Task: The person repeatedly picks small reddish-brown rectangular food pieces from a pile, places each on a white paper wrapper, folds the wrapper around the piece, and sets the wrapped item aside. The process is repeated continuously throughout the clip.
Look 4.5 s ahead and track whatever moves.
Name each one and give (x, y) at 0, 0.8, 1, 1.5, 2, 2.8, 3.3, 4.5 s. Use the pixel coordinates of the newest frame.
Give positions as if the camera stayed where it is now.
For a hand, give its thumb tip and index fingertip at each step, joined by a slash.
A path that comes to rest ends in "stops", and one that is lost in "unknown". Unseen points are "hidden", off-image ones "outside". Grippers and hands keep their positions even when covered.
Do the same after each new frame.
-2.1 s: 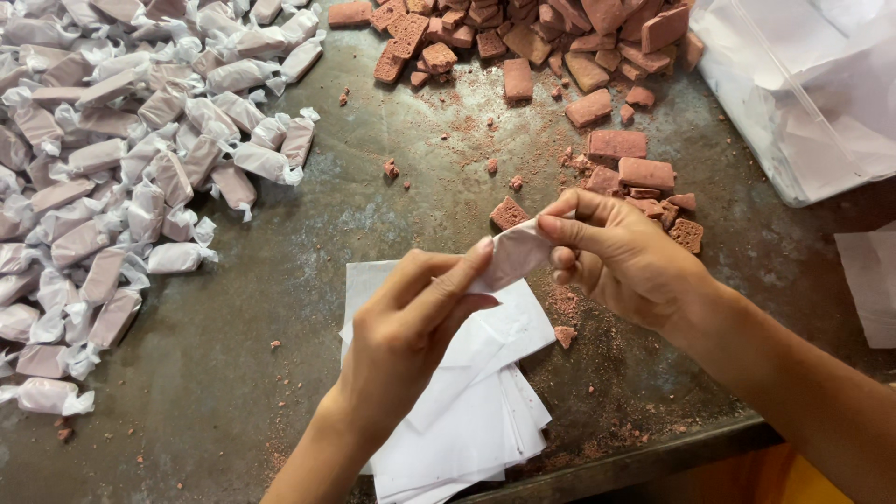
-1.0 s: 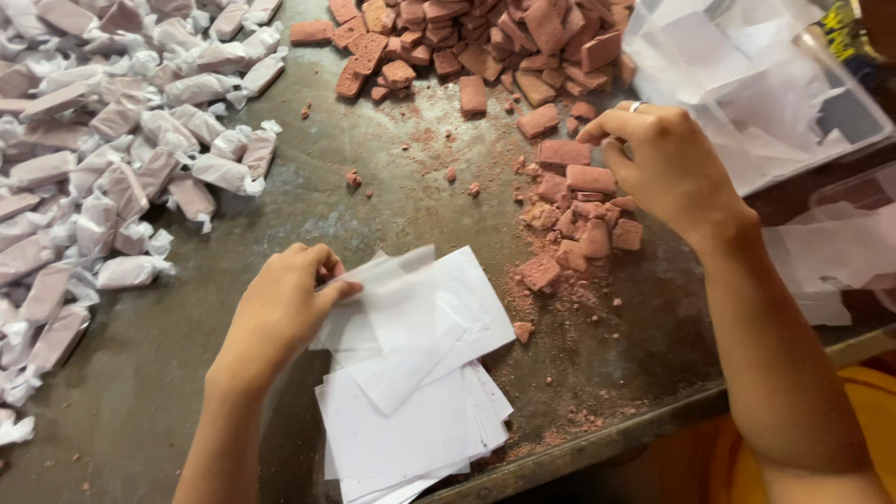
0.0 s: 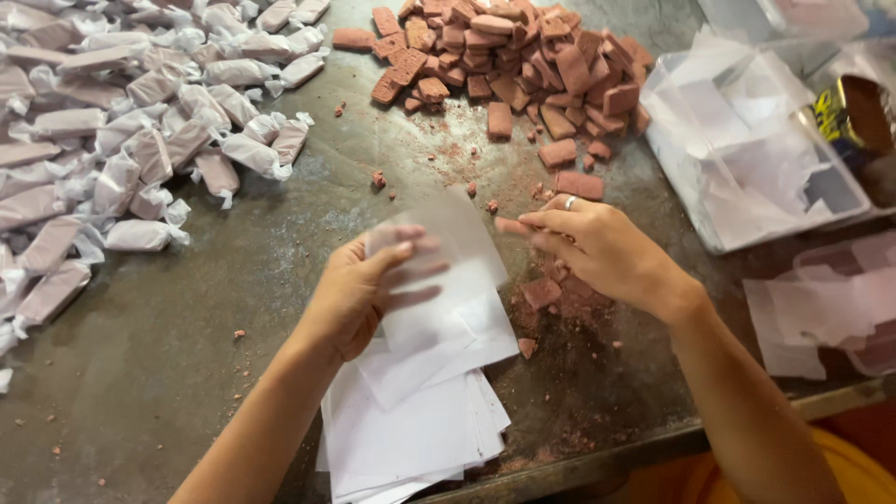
reddish-brown rectangular food piece: (518, 228) (473, 260) (478, 249) (479, 246) (477, 251) (494, 253) (481, 271) (490, 285)
white paper wrapper: (437, 259) (463, 266) (465, 255) (470, 252) (476, 255) (491, 256) (485, 262) (494, 279)
left hand: (415, 242)/(421, 228) (470, 266)/(463, 240) (466, 262)/(452, 224) (465, 265)/(449, 226) (460, 257)/(439, 222) (441, 264)/(418, 201) (479, 281)/(462, 286) (504, 307)/(500, 274)
right hand: (535, 248)/(526, 226) (498, 267)/(496, 200) (509, 249)/(505, 244) (501, 252)/(494, 234) (531, 224)/(531, 213) (516, 259)/(503, 241) (519, 266)/(494, 251) (511, 264)/(512, 262)

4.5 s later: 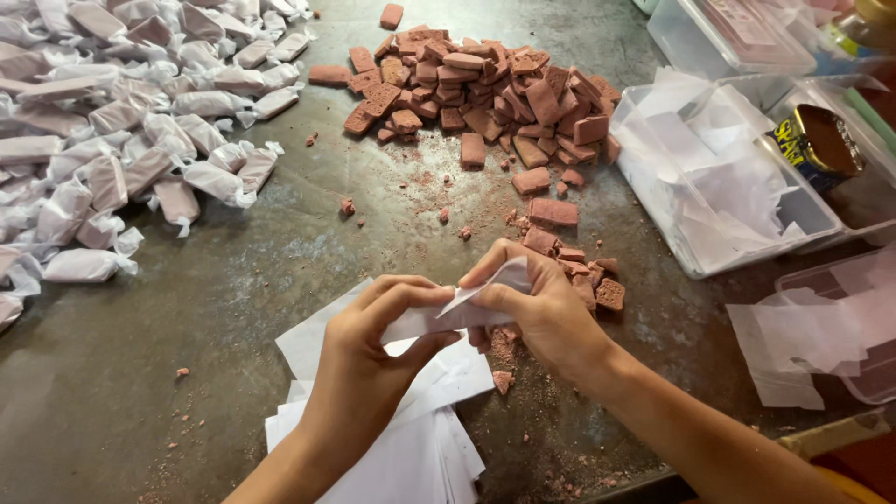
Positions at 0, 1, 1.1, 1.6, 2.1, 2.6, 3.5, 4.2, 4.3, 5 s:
reddish-brown rectangular food piece: (445, 314) (471, 310) (478, 324) hidden hidden hidden hidden hidden hidden hidden
white paper wrapper: (451, 308) (471, 310) (478, 324) hidden hidden hidden hidden hidden hidden hidden
reddish-brown rectangular food piece: (553, 211) (553, 211) (553, 211) (553, 211) (538, 206) (455, 285) (434, 289) (438, 291) (433, 287) (449, 294)
white paper wrapper: (315, 336) (315, 336) (315, 336) (373, 341) (380, 274) (408, 276) (434, 285) (436, 288) (428, 284) (440, 298)
left hand: (460, 338)/(454, 301) (453, 335)/(426, 343) (470, 358)/(451, 346) (359, 337)/(321, 313) (382, 289)/(369, 277) (404, 278)/(414, 288) (410, 290)/(409, 260) (425, 308)/(426, 281) (418, 303)/(421, 279) (429, 311)/(426, 304)
right hand: (469, 292)/(471, 289) (484, 280)/(515, 272) (470, 283)/(497, 276) (453, 311)/(443, 267) (545, 242)/(550, 204) (484, 295)/(480, 271) (494, 268)/(509, 257) (469, 293)/(486, 297) (472, 286)/(497, 288) (474, 296)/(467, 276)

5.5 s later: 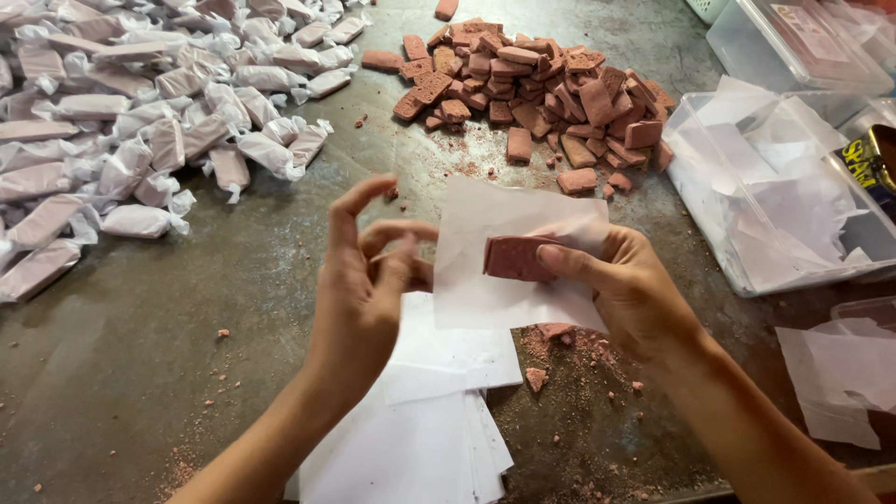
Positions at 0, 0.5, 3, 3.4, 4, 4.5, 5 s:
reddish-brown rectangular food piece: (522, 258) (478, 278) (357, 101) stops
white paper wrapper: (519, 256) (489, 271) (357, 101) stops
left hand: (423, 254)/(414, 204) (482, 293)/(443, 287) outside outside (300, 162)/(279, 186) (422, 299)/(408, 271) (433, 323)/(416, 299)
right hand: (545, 260)/(532, 250) (494, 324)/(533, 187) outside (757, 35)/(769, 16) outside (694, 51)/(693, 71) (562, 148)/(595, 85)

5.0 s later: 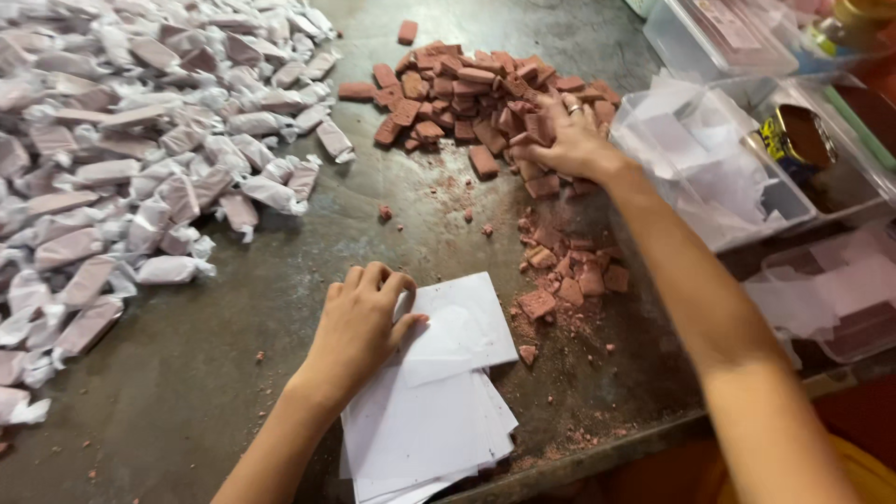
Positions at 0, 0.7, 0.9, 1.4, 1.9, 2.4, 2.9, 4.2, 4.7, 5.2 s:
reddish-brown rectangular food piece: hidden hidden hidden (538, 213) (526, 225) (533, 226) (535, 218) (484, 266) (488, 278) (496, 281)
white paper wrapper: (455, 326) (455, 326) (455, 326) (458, 321) (438, 286) (432, 276) (414, 241) (472, 263) (474, 271) (484, 271)
left hand: (425, 318)/(408, 300) (478, 209)/(494, 182) (503, 199)/(514, 179) (422, 308)/(410, 294) (401, 277)/(393, 268) (397, 271)/(387, 267) (386, 243)/(374, 244) (466, 275)/(443, 221) (473, 279)/(454, 226) (485, 288)/(467, 236)
right hand: (513, 155)/(535, 96) (603, 254)/(588, 232) (566, 188)/(551, 174) (541, 231)/(535, 199) (540, 234)/(540, 217) (546, 229)/(545, 218) (552, 220)/(551, 214) (540, 233)/(553, 246) (518, 271)/(522, 281) (521, 273)/(530, 287)

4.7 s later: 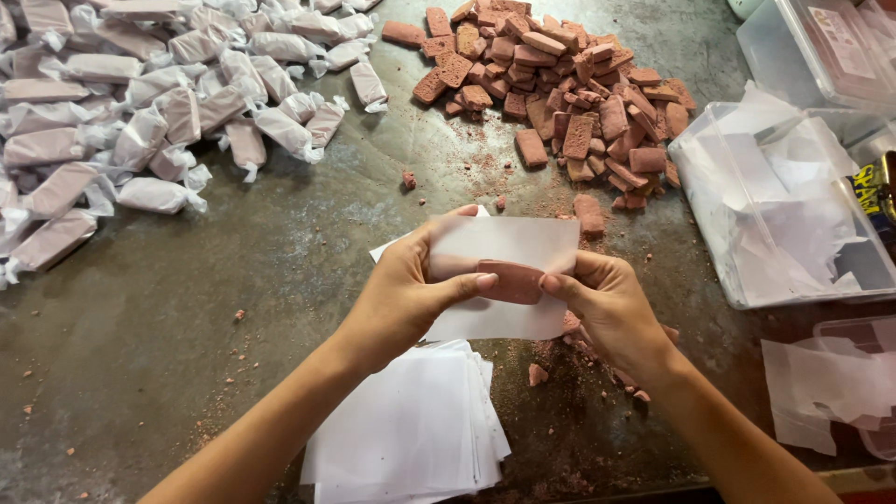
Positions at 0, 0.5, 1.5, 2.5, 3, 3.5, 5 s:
reddish-brown rectangular food piece: (510, 281) (517, 286) (511, 264) (500, 298) (528, 295) (543, 293) hidden
white paper wrapper: (501, 277) (510, 283) (516, 259) (520, 294) (528, 296) (543, 294) hidden
white paper wrapper: hidden hidden hidden (458, 246) (458, 246) (458, 246) (451, 288)
left hand: (494, 282)/(484, 213) (506, 294)/(496, 227) (505, 279)/(480, 292) (512, 299)/(518, 286) (519, 312)/(524, 285) (519, 300)/(508, 327) (420, 264)/(413, 259)
right hand: (544, 279)/(545, 291) (547, 282)/(552, 299) (571, 276)/(571, 269) (564, 311)/(556, 226) (572, 291)/(570, 282) (594, 277)/(585, 272) (601, 200)/(599, 174)

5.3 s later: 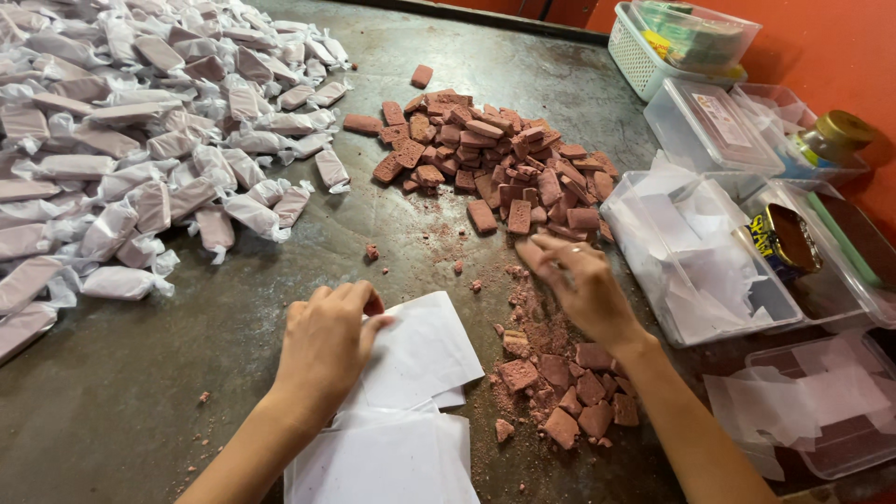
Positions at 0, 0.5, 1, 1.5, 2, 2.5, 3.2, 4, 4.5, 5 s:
reddish-brown rectangular food piece: (532, 255) (545, 284) (537, 288) (526, 292) (513, 297) (524, 289) (481, 326) (486, 338) (488, 339) (482, 332)
white paper wrapper: (423, 350) (417, 346) (448, 339) (439, 337) (493, 318) (453, 311) (456, 335) (488, 328) (483, 320) (482, 321)
left hand: (387, 323)/(377, 315) (385, 329)/(380, 314) (410, 333)/(431, 294) (406, 300)/(410, 303) (461, 336)/(461, 312) (419, 305)/(437, 299) (458, 333)/(464, 313) (469, 342)/(471, 330) (466, 339)/(467, 306) (470, 342)/(477, 323)
right hand: (534, 267)/(532, 257) (543, 300)/(547, 274) (493, 349)/(493, 282) (494, 324)/(493, 282) (522, 314)/(514, 304) (537, 300)/(539, 287) (516, 316)/(512, 293) (526, 349)/(508, 311) (538, 330)/(529, 297) (515, 337)/(505, 343)

